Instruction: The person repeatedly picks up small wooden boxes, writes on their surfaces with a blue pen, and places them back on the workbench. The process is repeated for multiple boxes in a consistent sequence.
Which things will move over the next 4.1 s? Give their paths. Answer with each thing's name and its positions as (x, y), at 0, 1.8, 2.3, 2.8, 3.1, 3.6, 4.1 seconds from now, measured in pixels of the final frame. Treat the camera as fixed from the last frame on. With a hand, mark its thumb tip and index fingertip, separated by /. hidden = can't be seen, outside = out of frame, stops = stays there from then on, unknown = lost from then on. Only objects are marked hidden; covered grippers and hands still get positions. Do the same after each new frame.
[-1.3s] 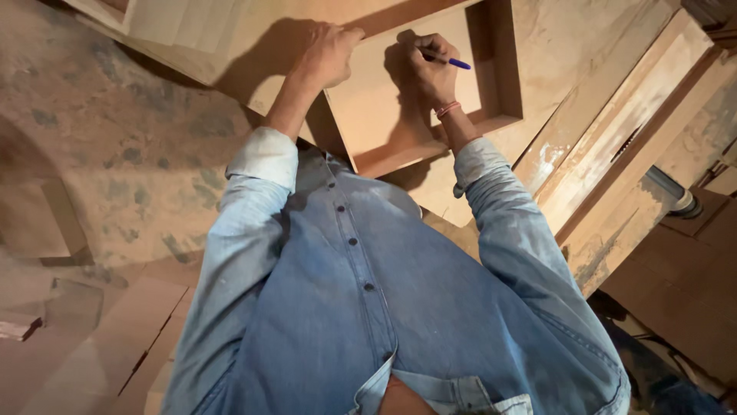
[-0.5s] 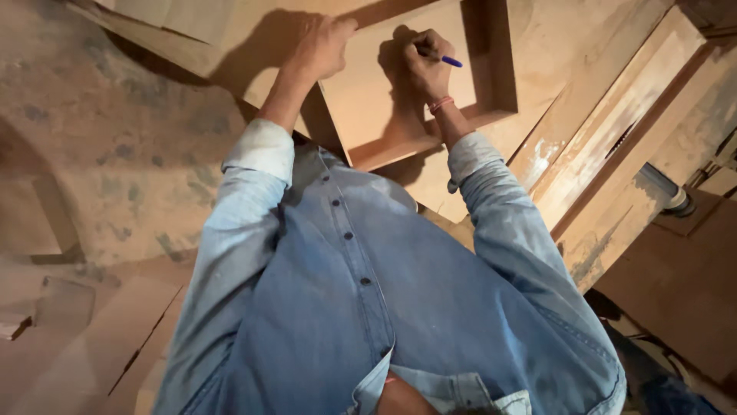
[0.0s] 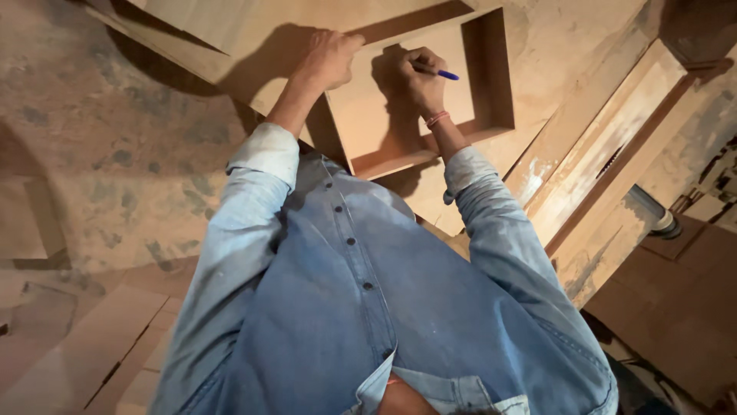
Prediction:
blue pen: (438, 73) (435, 110) (423, 152) (449, 129) (446, 91) (426, 173) (503, 238)
open wooden box: (417, 92) outside stops
shallow wooden box lid: hidden outside outside outside (453, 8) (463, 69) (511, 108)
right hand: (404, 61)/(405, 62) (421, 62)/(419, 49) (409, 118)/(412, 110) (446, 96)/(464, 94) (442, 75)/(454, 76) (423, 147)/(431, 145) (534, 205)/(525, 182)

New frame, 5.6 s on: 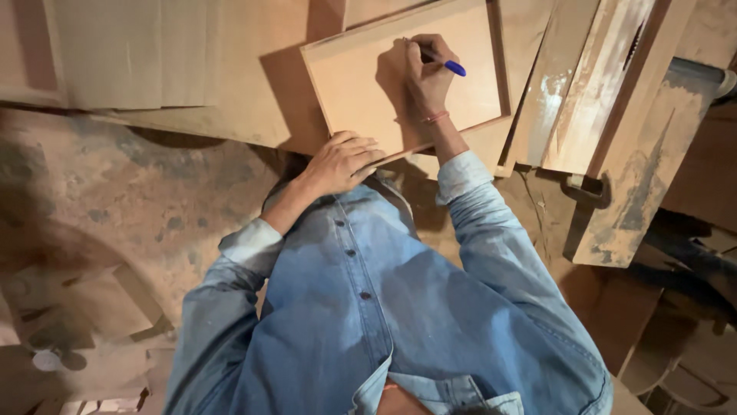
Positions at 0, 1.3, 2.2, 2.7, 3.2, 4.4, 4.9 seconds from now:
blue pen: (444, 62) (503, 91) (505, 90) (435, 108) (426, 136) (450, 114) (396, 60)
shallow wooden box lid: (403, 83) (393, 85) outside outside outside hidden hidden
open wooden box: (386, 12) (386, 12) (386, 12) (386, 12) (386, 12) (373, 102) (380, 95)
left hand: (374, 172)/(382, 156) (328, 106)/(296, 78) outside outside outside (299, 115)/(269, 86) (310, 118)/(279, 95)
right hand: (413, 44)/(413, 42) (502, 66)/(503, 67) (495, 45)/(484, 27) (416, 68)/(416, 58) (406, 96)/(409, 88) (442, 95)/(431, 92) (366, 66)/(370, 65)

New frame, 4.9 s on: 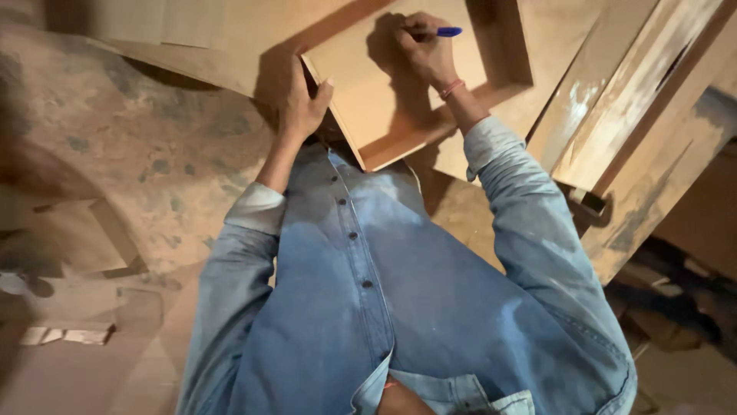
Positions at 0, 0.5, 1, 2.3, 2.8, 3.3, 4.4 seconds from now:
blue pen: (434, 31) (441, 32) (450, 29) (445, 7) (476, 28) (450, 27) (483, 31)
open wooden box: (412, 69) (416, 63) (417, 65) (412, 58) (439, 65) (408, 66) (409, 65)
left hand: (330, 82)/(298, 51) (333, 81)/(301, 50) (335, 81)/(301, 51) (343, 68)/(305, 40) (361, 74)/(334, 36) (329, 79)/(294, 47) (326, 76)/(288, 48)
right hand: (400, 33)/(404, 32) (407, 25)/(410, 26) (416, 18)/(417, 19) (401, 6)/(402, 0) (422, 19)/(431, 13) (409, 20)/(411, 18) outside

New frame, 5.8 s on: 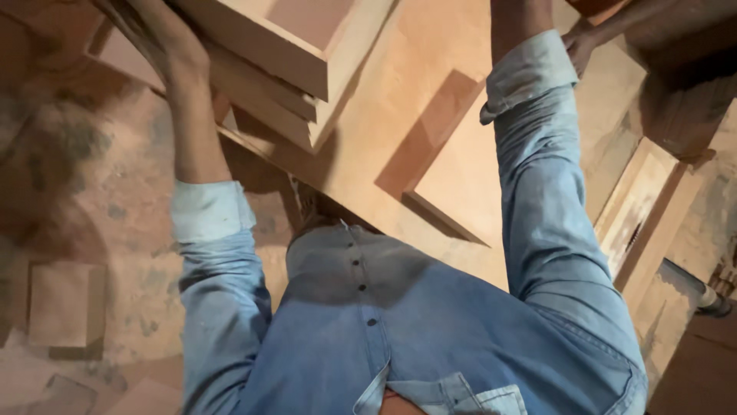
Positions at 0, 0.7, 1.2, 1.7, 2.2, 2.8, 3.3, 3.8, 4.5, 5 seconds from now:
blue pen: hidden hidden (514, 64) (524, 145) (532, 232) (605, 315) (499, 196) (502, 198) (512, 198) (546, 232)
open wooden box: (288, 25) (278, 31) (218, 27) stops
shallow wooden box lid: (470, 173) (470, 173) (470, 173) (509, 166) (576, 184) (517, 193) (486, 207) (479, 205) (471, 206) (471, 206)
right hand: (515, 29)/(527, 32) outside (487, 56)/(509, 52) (512, 124)/(538, 118) (529, 200)/(541, 197) (628, 297)/(612, 275) (474, 181)/(474, 178) (483, 180)/(482, 179) (496, 180)/(497, 176) (545, 196)/(541, 192)

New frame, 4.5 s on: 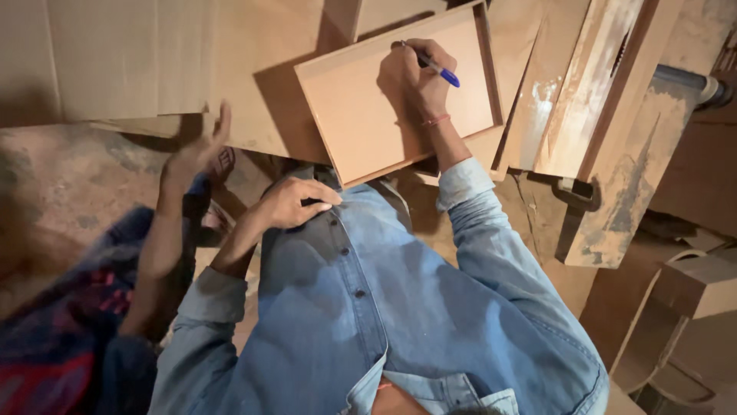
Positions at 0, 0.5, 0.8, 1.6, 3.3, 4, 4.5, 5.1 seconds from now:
blue pen: (436, 69) (491, 95) (498, 125) (482, 103) (474, 81) (417, 90) (437, 105) (501, 71)
shallow wooden box lid: (397, 92) (397, 92) (380, 101) (323, 97) outside outside (21, 10) hidden
left hand: (328, 209)/(337, 204) (326, 192)/(328, 185) (296, 115)/(287, 107) (235, 155)/(208, 138) outside outside (16, 84)/outside (91, 150)/(48, 171)
right hand: (411, 52)/(412, 47) (480, 50)/(477, 45) (485, 99)/(486, 101) (453, 74)/(447, 72) (457, 43)/(445, 39) (390, 54)/(386, 51) (411, 66)/(410, 61) (492, 46)/(519, 38)

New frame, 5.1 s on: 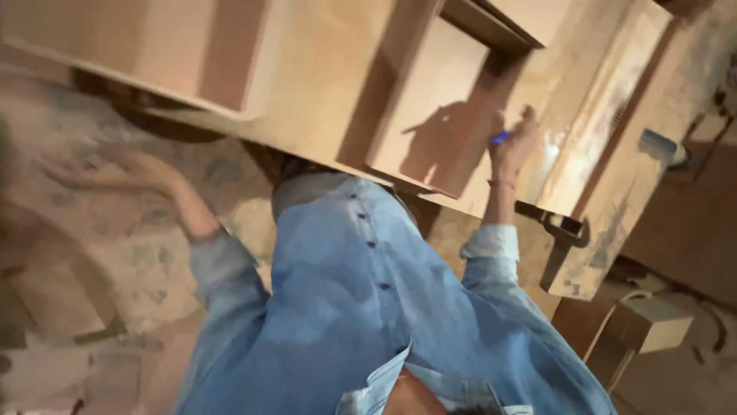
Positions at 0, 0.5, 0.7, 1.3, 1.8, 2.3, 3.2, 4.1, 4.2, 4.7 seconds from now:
blue pen: (502, 136) (486, 154) (501, 188) (443, 103) (451, 101) (448, 97) (506, 130) (445, 134) (441, 151) (451, 170)
open wooden box: (449, 98) (443, 109) (434, 122) (435, 125) (433, 125) (435, 121) (428, 116) (104, 21) (131, 11) outside
left hand: (89, 138)/(37, 153) (358, 111)/(367, 96) (348, 99)/(359, 86) (357, 102)/(362, 92) (355, 107)/(360, 92) (354, 105)/(361, 93) (353, 126)/(337, 104) (22, 35)/outside (47, 24)/outside outside
right hand: (498, 114)/(522, 112) (489, 139)/(491, 141) (495, 147)/(491, 147) (414, 98)/(414, 97) (422, 91)/(421, 90) (427, 92)/(424, 90) (505, 109)/(512, 118) (427, 102)/(424, 94) (422, 114)/(420, 106) (439, 138)/(438, 133)

